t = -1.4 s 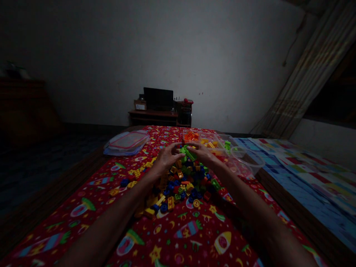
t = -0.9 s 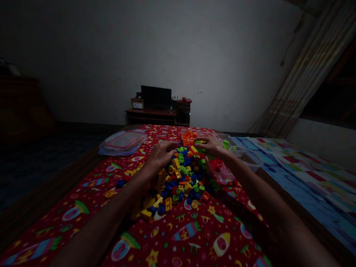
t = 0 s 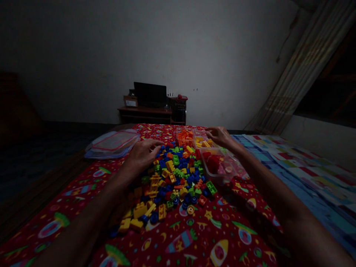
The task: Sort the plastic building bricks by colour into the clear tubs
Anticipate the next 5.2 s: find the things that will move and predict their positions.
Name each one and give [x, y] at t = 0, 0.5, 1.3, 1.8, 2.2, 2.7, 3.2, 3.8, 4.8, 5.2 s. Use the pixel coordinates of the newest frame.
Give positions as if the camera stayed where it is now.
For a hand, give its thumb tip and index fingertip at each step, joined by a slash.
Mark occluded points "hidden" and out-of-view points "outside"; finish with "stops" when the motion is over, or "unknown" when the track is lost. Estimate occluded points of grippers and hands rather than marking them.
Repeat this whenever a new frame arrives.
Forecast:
bunch of yellow bricks: hidden hidden hidden hidden hidden [173, 165] [180, 156] [199, 141] hidden hidden
pile of mixed-colour bricks: [171, 180] [166, 181] [160, 185] [162, 185] [165, 187] [165, 187] [165, 187] [165, 187] [163, 184] [165, 180]
left hand: [160, 147]/[164, 145] [150, 151]/[151, 151] [153, 166]/[156, 161] [150, 165]/[156, 162] [157, 164]/[162, 161] [173, 171]/[174, 162] [180, 161]/[180, 150] [167, 149]/[168, 141] [130, 211]/[130, 174] [154, 215]/[149, 181]
right hand: [207, 134]/[204, 133] [214, 194]/[208, 189] [163, 182]/[154, 172] [169, 170]/[168, 167] [186, 156]/[183, 158] [190, 153]/[186, 150] [184, 158]/[178, 153] [197, 143]/[198, 136] [194, 148]/[190, 151] [187, 152]/[185, 158]

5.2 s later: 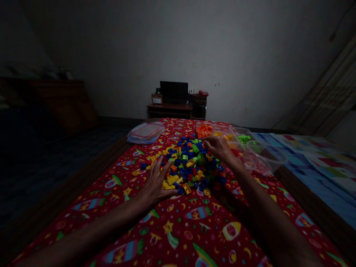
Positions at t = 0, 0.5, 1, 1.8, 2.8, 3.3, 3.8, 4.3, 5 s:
left hand: [175, 190]/[172, 163] [193, 160]/[191, 148] [185, 148]/[189, 145] [186, 144]/[186, 144] [190, 144]/[189, 140] stops
right hand: [206, 142]/[203, 147] [202, 151]/[195, 150] [208, 150]/[201, 145] [204, 153]/[199, 146] [208, 151]/[204, 154] [198, 147]/[194, 145] [199, 146]/[196, 146] [203, 151]/[197, 149] [198, 148]/[194, 142]

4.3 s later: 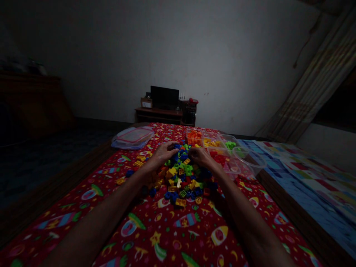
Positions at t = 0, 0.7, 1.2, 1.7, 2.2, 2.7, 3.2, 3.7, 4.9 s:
bunch of blue bricks: [177, 147] [182, 149] [182, 146] [229, 135] [234, 146] [239, 158] [245, 169] stops
pile of mixed-colour bricks: [176, 174] [176, 174] [176, 174] [176, 174] [176, 167] [176, 166] [177, 174] stops
left hand: [181, 151]/[181, 145] [182, 152]/[180, 145] [184, 150]/[182, 146] [177, 147]/[181, 144] [214, 202]/[219, 197] [198, 178]/[201, 175] [178, 157]/[179, 154] [172, 151]/[174, 151] [172, 159]/[177, 152]
right hand: [193, 157]/[188, 155] [188, 154]/[184, 147] [182, 150]/[182, 148] [228, 140]/[226, 135] [243, 150]/[242, 146] [223, 140]/[219, 140] [195, 157]/[189, 154] [191, 159]/[184, 155] [184, 162]/[179, 158]

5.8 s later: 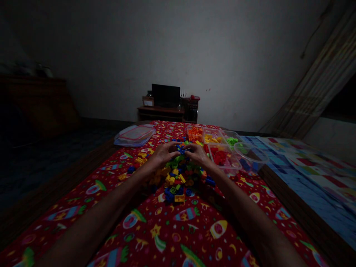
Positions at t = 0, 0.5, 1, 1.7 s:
bunch of blue bricks: [182, 148] [186, 149] [243, 141] [257, 165]
left hand: [180, 153]/[182, 145] [184, 149]/[184, 145] [176, 147]/[178, 146] [216, 206]/[222, 200]
right hand: [185, 153]/[180, 150] [186, 153]/[181, 148] [241, 144]/[241, 140] [217, 135]/[214, 135]

